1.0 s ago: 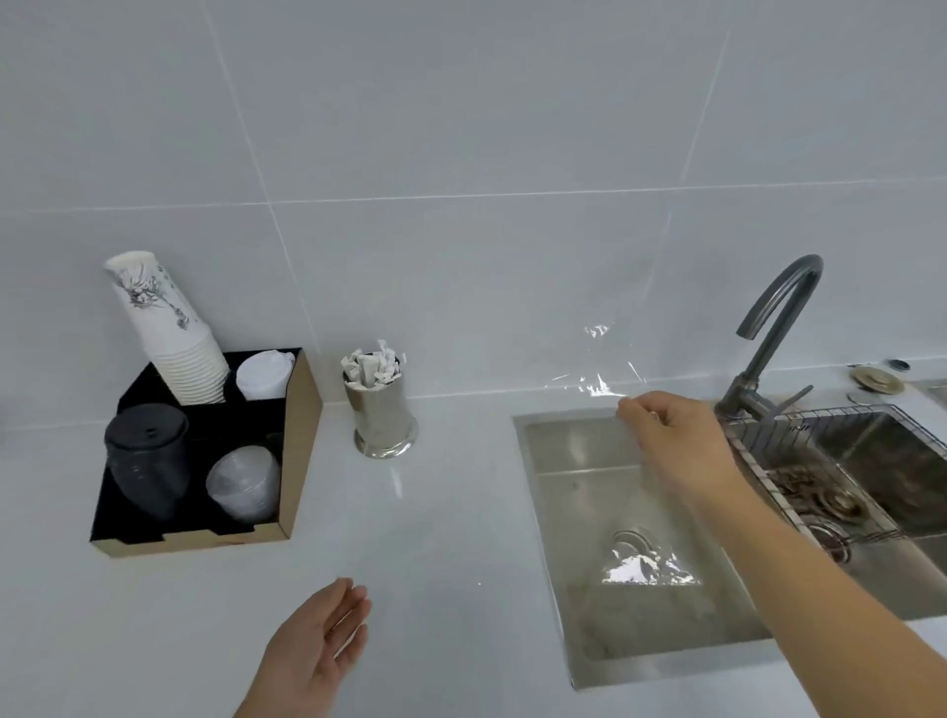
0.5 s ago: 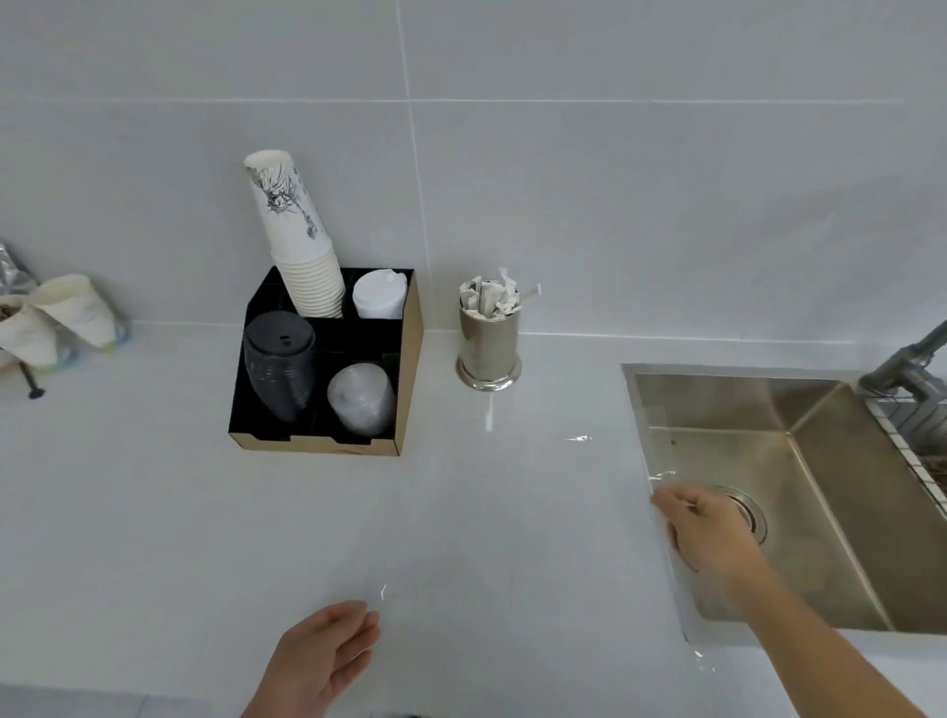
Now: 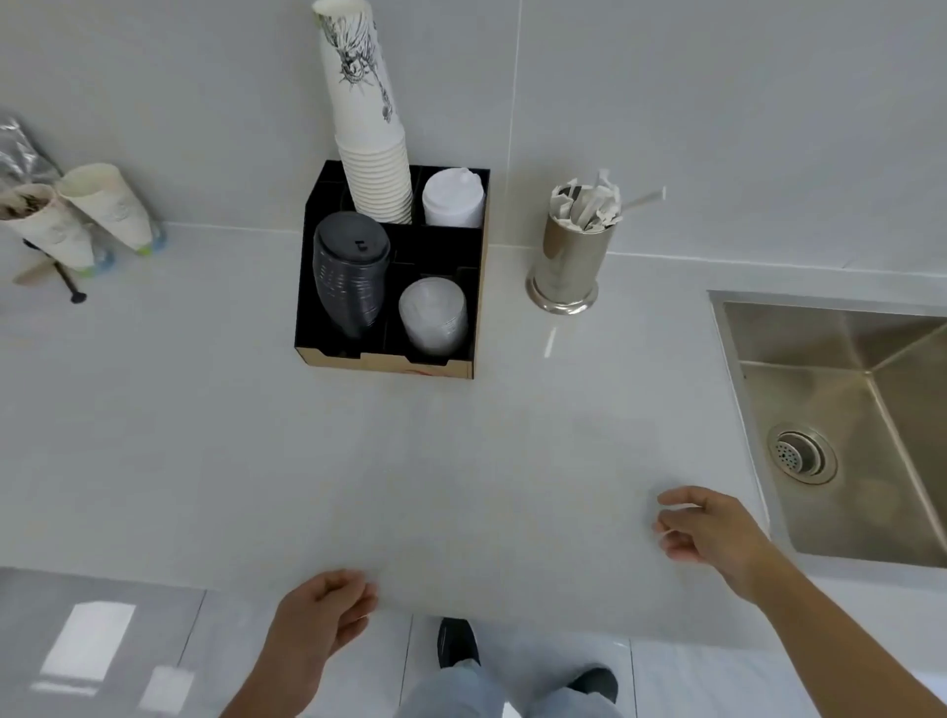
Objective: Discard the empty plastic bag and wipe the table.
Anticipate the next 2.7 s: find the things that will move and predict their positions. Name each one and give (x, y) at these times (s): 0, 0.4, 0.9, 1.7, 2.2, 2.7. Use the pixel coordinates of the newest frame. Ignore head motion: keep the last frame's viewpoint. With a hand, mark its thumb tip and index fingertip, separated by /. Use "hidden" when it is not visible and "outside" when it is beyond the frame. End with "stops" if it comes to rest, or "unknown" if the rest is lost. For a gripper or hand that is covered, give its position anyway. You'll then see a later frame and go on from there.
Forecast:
clear plastic bag: (511, 511) (439, 528) (428, 512) (371, 484) (373, 489) (376, 494)
left hand: (365, 588)/(368, 585) (273, 564)/(254, 562) (398, 542)/(400, 491) (310, 510)/(317, 457) (314, 509)/(318, 455) (309, 490)/(314, 452)
right hand: (671, 525)/(662, 509) (599, 499)/(622, 457) (528, 546)/(545, 514) (462, 556)/(489, 488) (472, 552)/(498, 488) (482, 521)/(501, 470)

